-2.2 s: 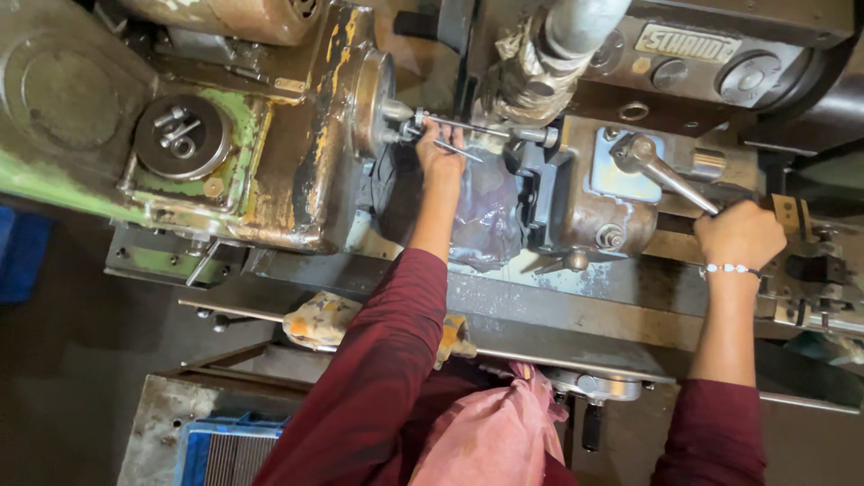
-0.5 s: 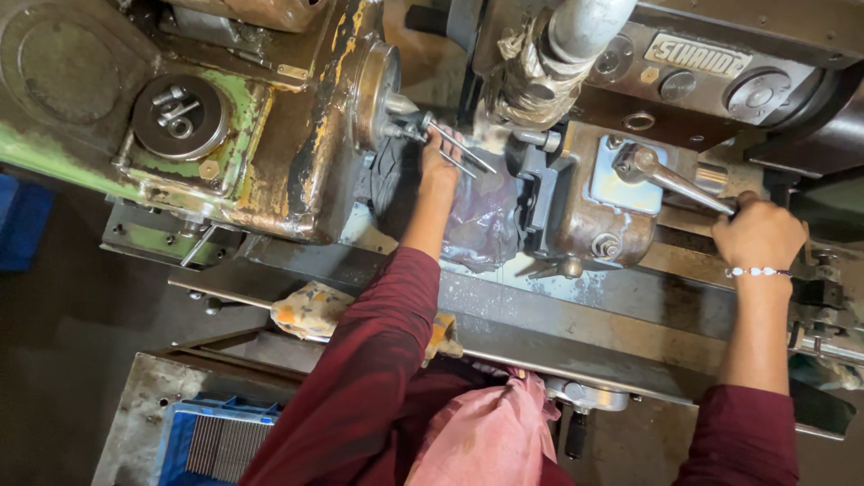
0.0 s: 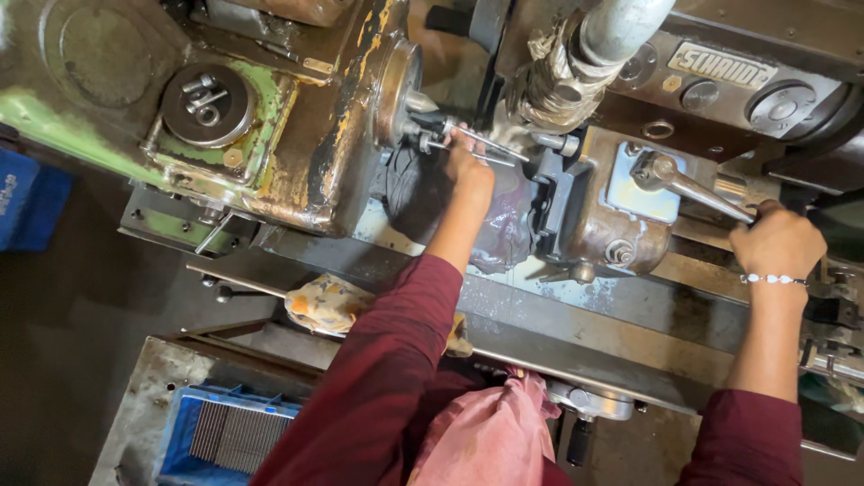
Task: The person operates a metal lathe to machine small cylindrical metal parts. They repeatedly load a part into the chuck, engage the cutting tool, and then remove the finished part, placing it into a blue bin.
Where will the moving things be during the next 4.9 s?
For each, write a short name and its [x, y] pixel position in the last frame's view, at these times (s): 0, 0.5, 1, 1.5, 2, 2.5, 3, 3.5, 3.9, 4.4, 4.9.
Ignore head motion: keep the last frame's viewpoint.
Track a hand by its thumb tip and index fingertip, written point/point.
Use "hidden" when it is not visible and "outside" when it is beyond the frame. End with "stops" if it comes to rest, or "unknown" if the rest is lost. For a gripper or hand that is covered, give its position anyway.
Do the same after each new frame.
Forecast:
steel tailstock lever with black knob: [709, 197] [702, 200] [706, 195] [711, 194] [706, 198] [709, 199] [719, 195] [735, 236] stops
thin steel rod: [479, 157] [489, 133] [489, 132] [488, 128] [482, 128] [475, 133] [476, 143] [416, 208] [164, 465] [293, 473] outside
thin steel rod: [489, 143] [482, 133] [486, 135] [493, 129] [494, 127] [494, 129] [491, 137] [494, 180] stops
metal ring clamp (lathe dog): [427, 142] [424, 134] [427, 136] [431, 141] [430, 146] [427, 150] [425, 159] [420, 191] [160, 460] [300, 463] outside
metal ring clamp (lathe dog): [448, 127] [443, 115] [446, 117] [449, 114] [444, 118] [443, 121] [440, 130] [448, 175] stops
left hand: [456, 132]/[455, 133] [444, 112]/[449, 110] [451, 112]/[452, 112] [455, 112]/[457, 115] [452, 114]/[456, 116] [449, 116]/[451, 115] [445, 132]/[450, 125] [423, 223]/[424, 220] [193, 451]/[185, 439] [309, 455]/[303, 470] outside
right hand: [744, 227]/[759, 223] [737, 229]/[751, 222] [742, 225]/[757, 217] [750, 221]/[763, 209] [733, 232]/[754, 237] [735, 229]/[757, 232] [771, 232]/[811, 236] [649, 444]/[649, 441] [561, 423]/[557, 420] [359, 443]/[349, 456] outside

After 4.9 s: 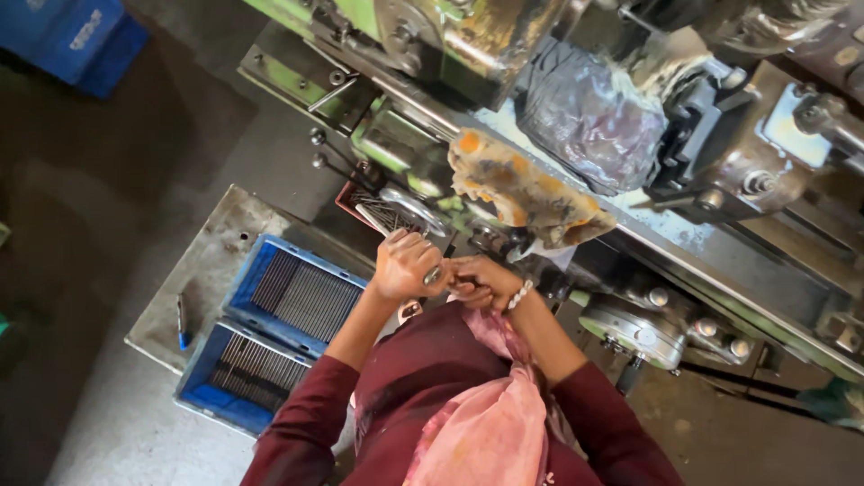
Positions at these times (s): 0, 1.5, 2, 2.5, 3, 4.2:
thin steel rod: hidden hidden hidden hidden [306, 370] [416, 269]
metal ring clamp (lathe dog): [432, 275] [542, 316] [525, 304] [519, 304] [521, 307] [418, 263]
left hand: [443, 258]/[428, 264] [322, 279]/[304, 274] [305, 352]/[291, 344] [316, 376]/[309, 358] [323, 369]/[319, 361] [424, 267]/[427, 254]
right hand: [452, 262]/[452, 275] [540, 311]/[544, 309] [521, 302]/[525, 300] [518, 299]/[522, 296] [519, 301]/[524, 299] [424, 274]/[428, 268]

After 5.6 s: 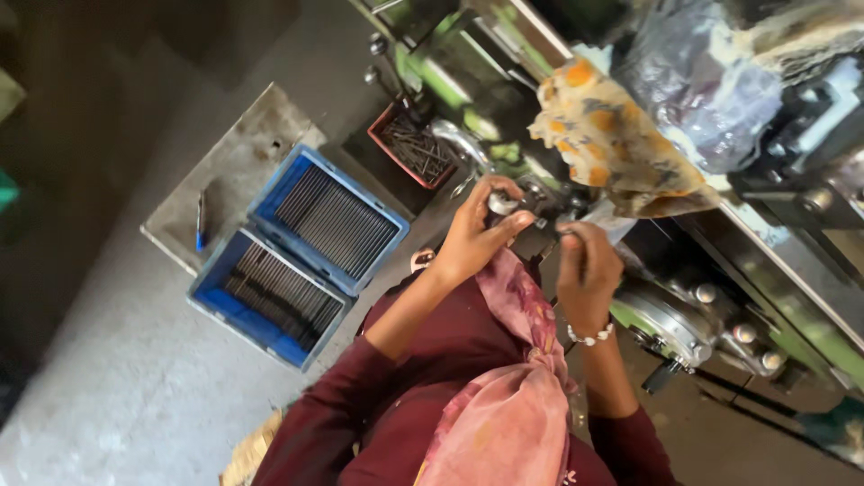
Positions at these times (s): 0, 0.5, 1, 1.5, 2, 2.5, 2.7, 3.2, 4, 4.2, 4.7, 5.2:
thin steel rod: hidden hidden outside outside outside outside [732, 1] outside outside outside outside outside
thin steel rod: [501, 204] [591, 200] [727, 168] outside [799, 9] outside [752, 8] outside outside outside outside outside
metal ring clamp (lathe dog): [504, 204] [615, 200] [779, 160] outside outside outside outside outside outside outside outside outside
left hand: [531, 220]/[520, 199] [609, 219]/[607, 204] [752, 210]/[735, 176] outside outside outside outside outside outside outside outside outside
right hand: [571, 234]/[569, 234] [621, 240]/[637, 227] [736, 213]/[752, 212] outside outside outside outside outside outside outside outside outside

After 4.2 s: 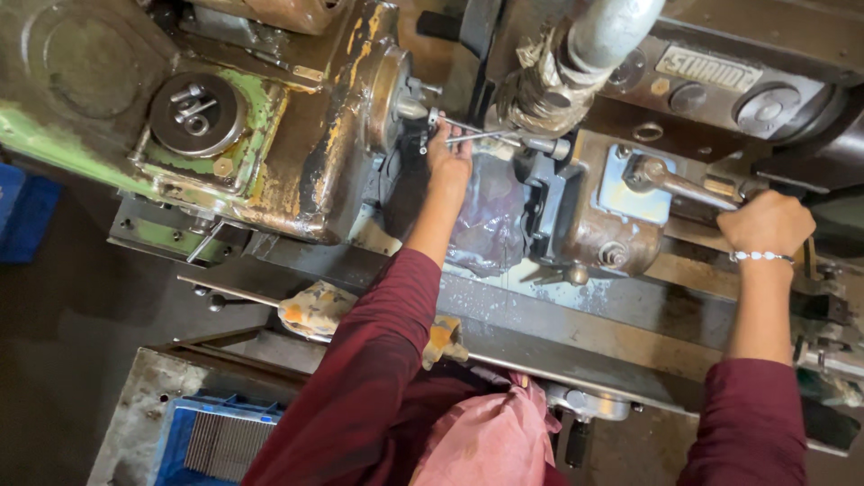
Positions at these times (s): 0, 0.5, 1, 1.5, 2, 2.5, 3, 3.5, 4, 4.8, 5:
thin steel rod: [479, 135] [458, 126] [465, 161] [403, 150] [176, 455] outside outside outside outside [265, 485] hidden
metal ring clamp (lathe dog): [435, 117] [421, 112] [439, 141] stops
metal ring clamp (lathe dog): [424, 146] [403, 148] [413, 136] [406, 129] [181, 447] outside outside outside [391, 463] [425, 482] [406, 485]
left hand: [441, 120]/[441, 115] [429, 113]/[430, 109] [426, 129]/[440, 121] [419, 160]/[414, 150] [208, 436]/[194, 438] [271, 469]/[264, 484] outside [263, 474]/[278, 479] [270, 478]/[271, 470] [288, 468]/[254, 468] outside
right hand: [735, 216]/[757, 221] [722, 209]/[739, 208] [852, 356]/[850, 364] [685, 366]/[688, 368] [520, 378]/[520, 358] [304, 465]/[300, 480] outside outside [406, 439]/[414, 437] [452, 465]/[453, 460] [436, 467]/[440, 461]

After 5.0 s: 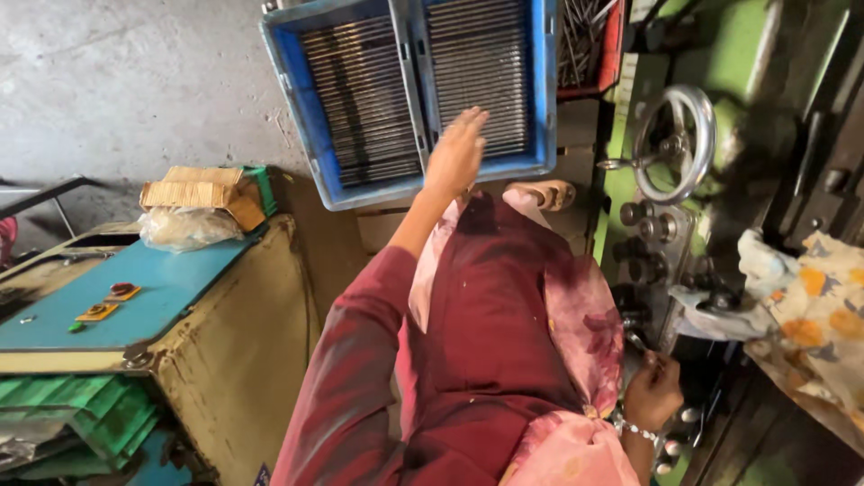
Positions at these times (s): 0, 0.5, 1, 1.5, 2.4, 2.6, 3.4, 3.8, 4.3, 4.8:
thin steel rod: hidden hidden [379, 108] [374, 149] [848, 404] [856, 429] outside outside outside outside
metal ring clamp (lathe dog): [635, 340] [628, 336] [628, 340] [637, 339] outside outside outside outside outside outside
left hand: [473, 145]/[474, 117] [390, 146]/[390, 131] [397, 123]/[395, 111] [392, 138]/[396, 119] outside/[830, 406] outside/[849, 428] outside outside outside outside
right hand: [650, 355]/[654, 355] [642, 343]/[647, 342] [639, 345]/[643, 344] [643, 338]/[645, 338] [855, 456]/outside [844, 471]/outside outside outside outside outside

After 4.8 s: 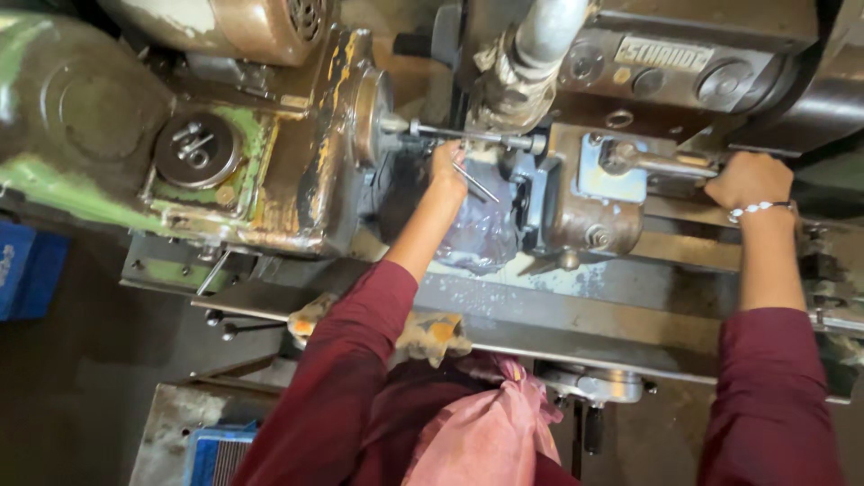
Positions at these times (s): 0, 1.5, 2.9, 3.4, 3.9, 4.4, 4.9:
steel tailstock lever with black knob: [678, 166] [688, 146] [682, 158] [685, 155] [679, 152] [703, 164] [703, 164]
thin steel rod: [459, 134] [478, 133] [468, 121] [474, 120] [465, 111] [444, 150] [225, 391]
thin steel rod: [474, 182] [469, 129] [466, 121] [471, 116] [468, 107] [487, 116] [487, 116]
metal ring clamp (lathe dog): [414, 128] [429, 129] [413, 121] [416, 122] [407, 122] [451, 137] [230, 385]
metal ring clamp (lathe dog): [451, 151] [438, 113] [430, 105] [432, 104] [423, 102] [442, 110] [442, 110]
left hand: [456, 135]/[455, 137] [448, 116]/[443, 119] [436, 100]/[432, 101] [437, 102]/[437, 101] [431, 103]/[428, 98] [460, 155]/[456, 155] [254, 371]/[230, 381]
right hand: [702, 182]/[735, 173] [724, 165]/[737, 162] [723, 176]/[730, 169] [720, 173]/[733, 167] [710, 171]/[727, 169] [806, 402]/[816, 395] [566, 331]/[568, 314]

